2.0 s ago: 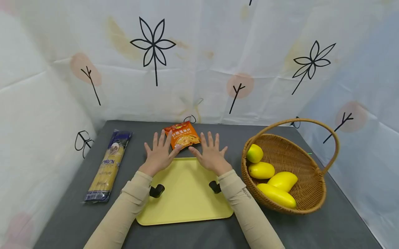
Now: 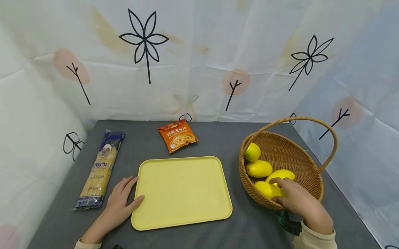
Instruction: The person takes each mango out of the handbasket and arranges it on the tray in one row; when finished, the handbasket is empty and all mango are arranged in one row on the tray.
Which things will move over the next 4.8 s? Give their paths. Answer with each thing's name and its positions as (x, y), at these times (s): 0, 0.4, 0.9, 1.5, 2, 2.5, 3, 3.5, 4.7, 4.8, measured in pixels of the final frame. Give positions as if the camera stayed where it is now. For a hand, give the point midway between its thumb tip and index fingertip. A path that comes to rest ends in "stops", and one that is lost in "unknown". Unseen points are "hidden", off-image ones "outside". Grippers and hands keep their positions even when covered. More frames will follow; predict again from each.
yellow mango: (272, 192) (274, 185) (254, 165) (206, 170) (186, 176) (182, 184) (187, 185) (187, 187) (150, 180) (151, 180)
right hand: (270, 193) (275, 183) (258, 166) (206, 167) (186, 174) (185, 182) (182, 190) (183, 185) (143, 178) (144, 177)

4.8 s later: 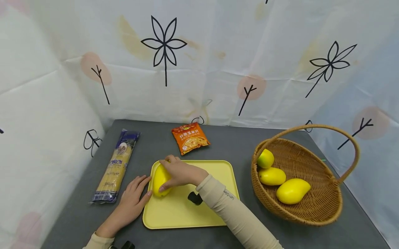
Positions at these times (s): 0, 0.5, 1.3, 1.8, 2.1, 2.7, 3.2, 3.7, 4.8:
yellow mango with green tinge: (265, 158) (265, 158) (265, 158) (265, 158) (265, 158) (266, 158) (266, 158) (268, 157) (267, 171)
right hand: (157, 176) (155, 177) (167, 177) (239, 178) (267, 165) (261, 159) (261, 160) (269, 156) (270, 170)

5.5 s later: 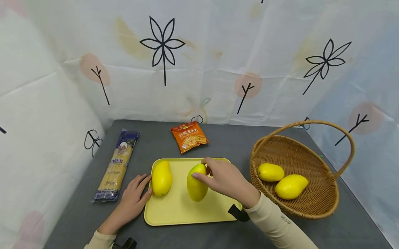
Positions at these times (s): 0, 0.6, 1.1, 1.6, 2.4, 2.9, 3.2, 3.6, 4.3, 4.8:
yellow mango with green tinge: (198, 182) (183, 176) stops
right hand: (197, 174) (183, 165) (180, 162) (180, 174) (179, 176) (180, 179) (181, 179) (196, 174) (269, 163) (272, 156)

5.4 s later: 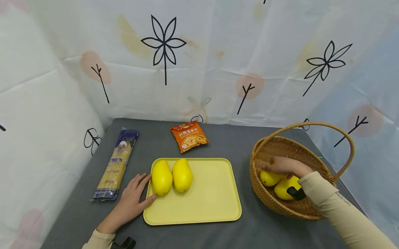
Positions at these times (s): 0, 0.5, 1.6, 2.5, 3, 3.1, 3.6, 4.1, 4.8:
yellow mango: (271, 176) (271, 176) (274, 165) (266, 172) (241, 172) (234, 174) (213, 180) (206, 179) (202, 175)
right hand: (266, 166) (265, 169) (267, 161) (258, 170) (235, 171) (229, 173) (208, 179) (201, 178) (199, 174)

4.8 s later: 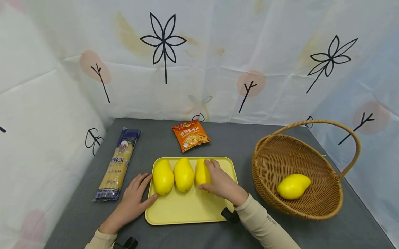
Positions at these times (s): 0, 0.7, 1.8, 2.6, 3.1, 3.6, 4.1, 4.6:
right hand: (201, 174) (199, 172) (200, 170) (241, 167) (270, 165) unknown

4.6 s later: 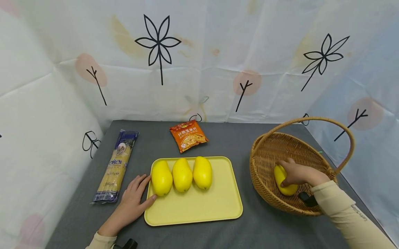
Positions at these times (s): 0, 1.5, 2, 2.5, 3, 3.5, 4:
yellow mango: (286, 179) (283, 171) (278, 169) (259, 169) (232, 176) (226, 175) (223, 174)
right hand: (279, 175) (276, 170) (271, 168) (252, 169) (228, 176) (223, 173) (220, 174)

